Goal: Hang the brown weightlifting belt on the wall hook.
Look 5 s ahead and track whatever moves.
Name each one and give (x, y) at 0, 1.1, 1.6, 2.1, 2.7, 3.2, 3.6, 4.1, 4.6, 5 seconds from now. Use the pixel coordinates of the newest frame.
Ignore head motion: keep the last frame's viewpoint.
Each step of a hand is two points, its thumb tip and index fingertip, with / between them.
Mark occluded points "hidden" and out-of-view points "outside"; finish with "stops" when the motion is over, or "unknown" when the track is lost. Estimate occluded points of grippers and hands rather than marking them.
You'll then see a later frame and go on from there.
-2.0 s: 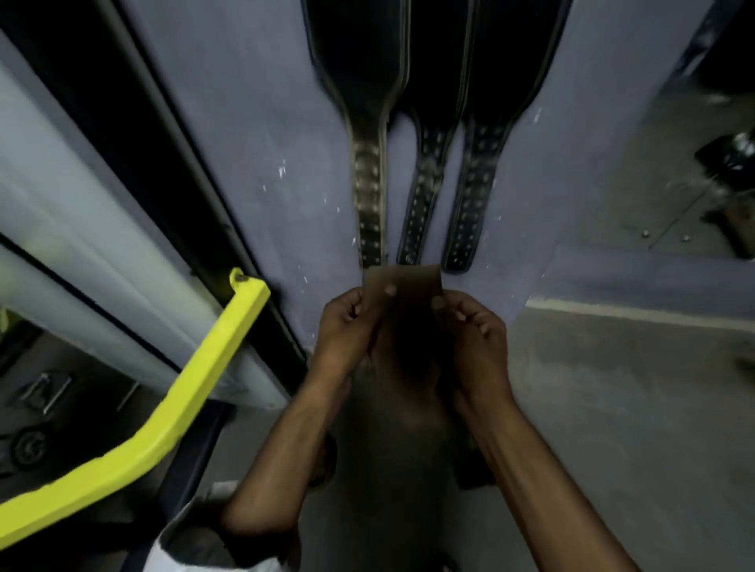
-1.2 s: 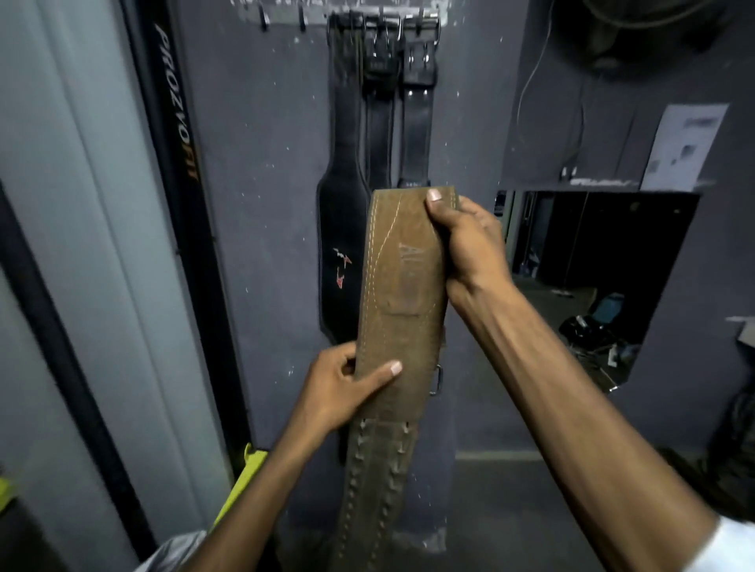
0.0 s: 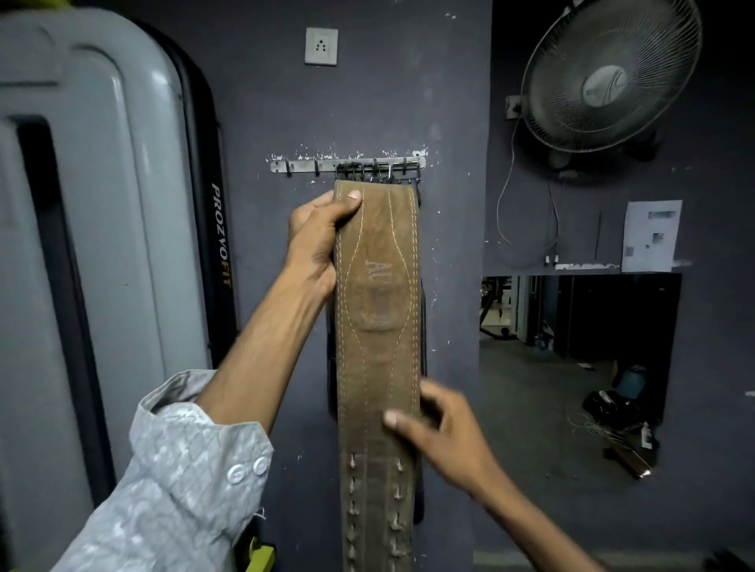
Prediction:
brown leather weightlifting belt: (377, 342) (362, 380) (326, 386) (309, 380) (335, 370) (361, 371) (353, 365) (321, 314) (320, 283) (322, 258)
left hand: (363, 203)/(368, 198) (320, 216)/(325, 219) (288, 195)/(308, 225) (303, 236)/(303, 225) (261, 165)/(300, 246) (325, 201)/(331, 249) (348, 223)/(330, 230) (302, 198)/(276, 175) (305, 191)/(288, 173) (313, 171)/(304, 159)
right hand: (388, 413)/(383, 395) (349, 234)/(348, 246) (339, 223)/(324, 219) (355, 173)/(339, 234) (353, 239)/(343, 229) (368, 249)/(370, 240) (383, 232)/(384, 243) (330, 201)/(339, 179) (323, 192)/(337, 175) (328, 173)/(340, 160)

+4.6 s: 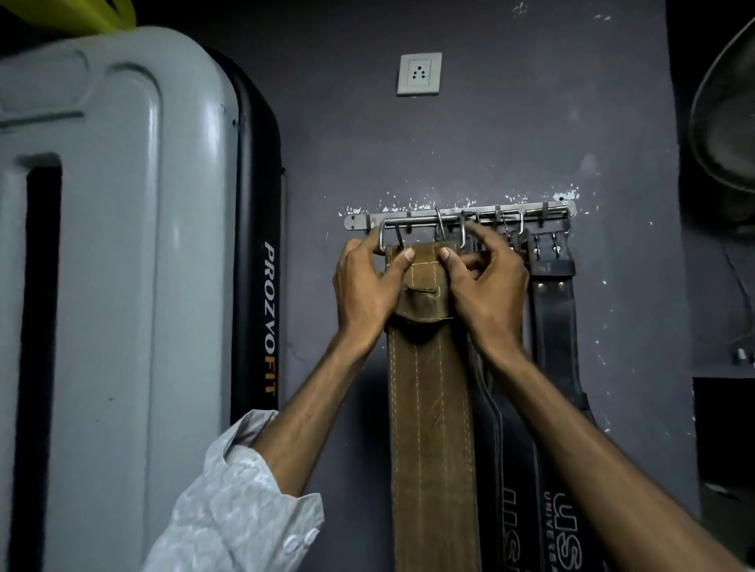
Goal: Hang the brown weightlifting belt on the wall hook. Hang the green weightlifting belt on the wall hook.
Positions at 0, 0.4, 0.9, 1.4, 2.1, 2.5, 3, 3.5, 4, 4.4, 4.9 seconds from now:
brown leather weightlifting belt: (431, 413) (416, 354) (412, 351) (408, 381) outside stops
left hand: (410, 246)/(380, 220) (408, 221)/(395, 206) (401, 243)/(379, 218) (396, 283)/(384, 273) outside/(350, 557) outside outside unknown
right hand: (444, 247)/(468, 217) (432, 224)/(449, 206) (425, 242)/(442, 224) (430, 290)/(438, 275) (415, 544)/(418, 523) outside outside unknown

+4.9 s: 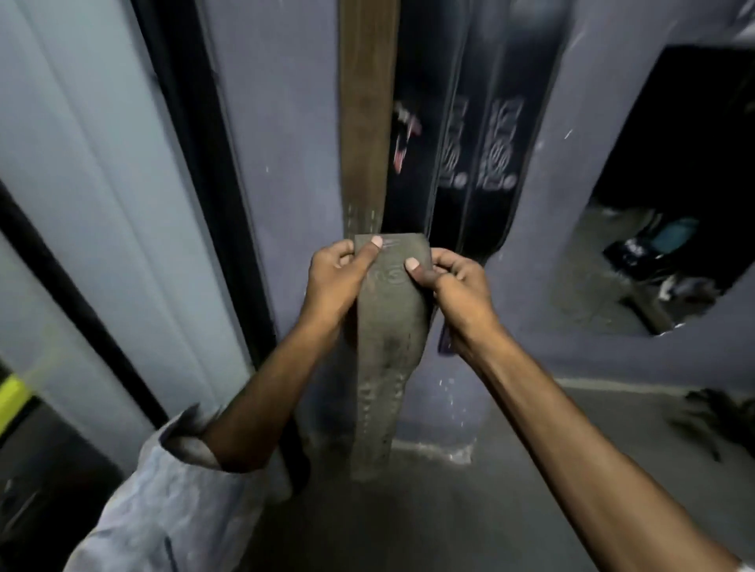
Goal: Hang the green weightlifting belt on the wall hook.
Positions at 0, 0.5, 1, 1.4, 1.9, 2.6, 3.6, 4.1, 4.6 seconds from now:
olive green weightlifting belt: (392, 313) outside hidden hidden hidden hidden hidden hidden hidden

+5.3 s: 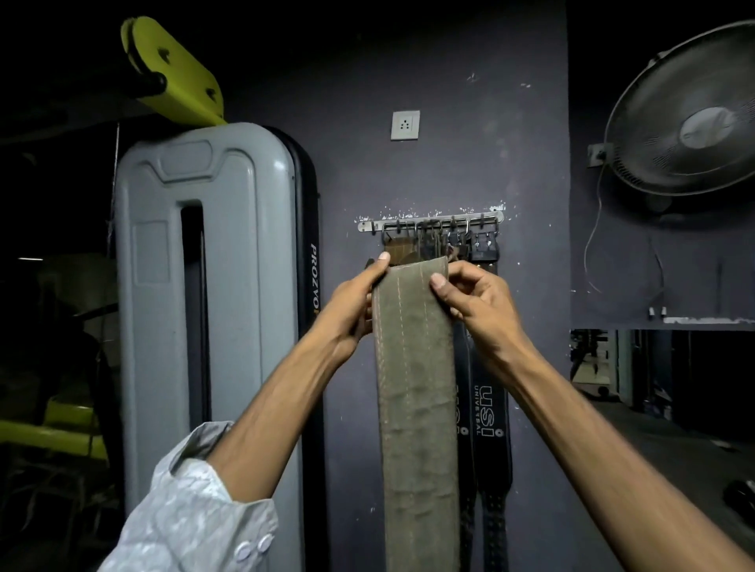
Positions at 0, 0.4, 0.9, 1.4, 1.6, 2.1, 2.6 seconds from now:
olive green weightlifting belt: (418, 413) (433, 388) (427, 394) (389, 341) (375, 324) (366, 310) (370, 319)
left hand: (398, 257)/(407, 279) (418, 283)/(417, 269) (410, 282)/(406, 296) (368, 263)/(357, 257) (359, 246)/(350, 240) (364, 236)/(360, 225) (366, 250)/(356, 238)
right hand: (431, 281)/(428, 282) (465, 248)/(462, 274) (436, 282)/(436, 297) (391, 261)/(391, 258) (379, 246)/(383, 240) (379, 235)/(387, 219) (381, 248)/(385, 229)

